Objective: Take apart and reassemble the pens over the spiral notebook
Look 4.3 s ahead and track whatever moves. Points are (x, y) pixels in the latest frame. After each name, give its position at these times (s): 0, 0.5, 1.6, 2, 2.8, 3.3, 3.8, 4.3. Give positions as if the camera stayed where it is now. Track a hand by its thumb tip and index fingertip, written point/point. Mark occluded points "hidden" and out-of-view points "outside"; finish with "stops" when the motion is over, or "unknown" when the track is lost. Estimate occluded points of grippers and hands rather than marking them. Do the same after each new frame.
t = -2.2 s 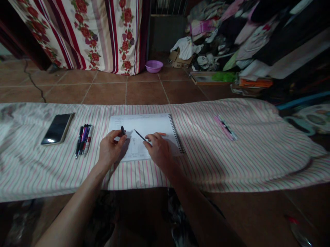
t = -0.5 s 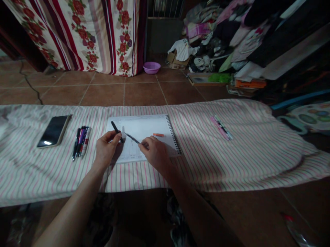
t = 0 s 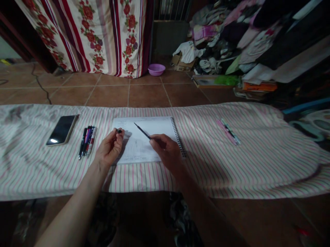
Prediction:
black pen barrel: (119, 132) (120, 131) (121, 129) (121, 130) (123, 130) (124, 130) (128, 131) (135, 134)
thin pen ink refill: (143, 131) (138, 140) (140, 140) (140, 140) (140, 140) (141, 140) (143, 140) (145, 139)
left hand: (115, 132)/(117, 130) (117, 132)/(120, 128) (121, 131)/(123, 128) (121, 132)/(124, 129) (122, 132)/(124, 129) (124, 132)/(126, 129) (129, 133)/(130, 131) (138, 137)/(138, 136)
right hand: (152, 141)/(150, 139) (149, 147)/(145, 145) (148, 145)/(145, 144) (148, 145)/(146, 145) (148, 146)/(148, 148) (148, 145)/(147, 147) (146, 144)/(148, 145) (145, 141)/(148, 143)

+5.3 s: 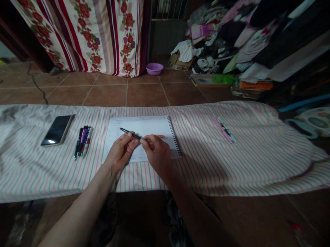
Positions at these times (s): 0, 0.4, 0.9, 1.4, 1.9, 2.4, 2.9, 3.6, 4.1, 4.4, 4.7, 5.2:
left hand: (131, 135)/(133, 133) (129, 134)/(130, 133) (133, 134)/(132, 134) (136, 133)/(134, 134) (134, 133)/(133, 135) (136, 132)/(134, 135) stops
right hand: (142, 140)/(143, 143) (141, 141)/(142, 139) (144, 139)/(144, 141) (146, 135)/(143, 143) (145, 138)/(145, 137) (145, 136)/(146, 139) (146, 136)/(147, 140) (146, 135)/(146, 143) (147, 136)/(149, 138) (146, 137)/(146, 137) stops

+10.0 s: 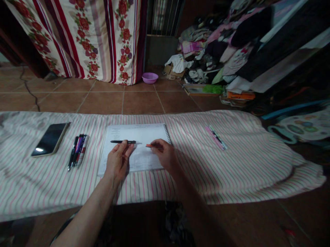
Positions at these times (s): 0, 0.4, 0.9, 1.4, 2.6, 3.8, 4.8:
black pen barrel: (124, 142) (126, 142) (127, 143) (127, 142) (129, 143) (127, 142) (130, 144)
left hand: (125, 143)/(125, 144) (129, 143)/(129, 145) (131, 143)/(130, 144) (131, 142)/(131, 144) (134, 143)/(133, 146) (132, 141)/(132, 145) (136, 143)/(134, 148)
right hand: (152, 148)/(151, 146) (151, 147)/(149, 145) (150, 148)/(148, 146) (149, 148)/(147, 145) (148, 147)/(145, 144) (144, 147)/(144, 145) (147, 142)/(145, 158)

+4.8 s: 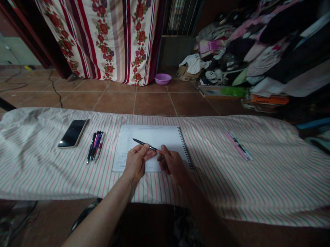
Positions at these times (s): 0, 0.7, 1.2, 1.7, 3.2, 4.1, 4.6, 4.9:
black pen barrel: (145, 145) (143, 145) (143, 144) (141, 144) (141, 145) (147, 157) (144, 157) (147, 155)
left hand: (151, 144)/(149, 149) (146, 144)/(145, 147) (147, 144)/(147, 147) (144, 145)/(144, 147) (144, 145)/(145, 148) (150, 159)/(150, 151) (148, 159)/(151, 158) (150, 159)/(152, 155)
right hand: (162, 144)/(159, 160) (159, 151)/(158, 148) (160, 147)/(158, 148) (156, 154)/(156, 150) (157, 150)/(154, 147) (161, 147)/(158, 153) (155, 149)/(154, 153) (156, 148)/(157, 155)

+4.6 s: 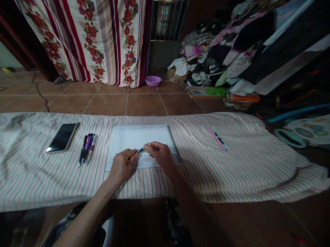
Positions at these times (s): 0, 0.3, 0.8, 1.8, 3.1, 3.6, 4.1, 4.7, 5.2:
black pen barrel: (135, 154) (138, 152) (138, 157) (137, 154) (155, 139) (160, 144) stops
orange pen top: (147, 145) (149, 145) (146, 144) (147, 141) (172, 134) (178, 147) (178, 143) (176, 143) (175, 141)
left hand: (139, 155)/(142, 154) (140, 155)/(143, 152) (143, 156)/(144, 161) (140, 154)/(143, 156) (132, 147)/(135, 150) (149, 169)/(152, 163) (150, 166)/(152, 161) stops
right hand: (145, 146)/(145, 150) (146, 145)/(148, 151) (147, 145)/(142, 143) (145, 142)/(144, 145) (162, 134)/(161, 135) (156, 141)/(160, 143) (156, 144)/(156, 147) (153, 145)/(154, 148) (154, 146)/(154, 149)

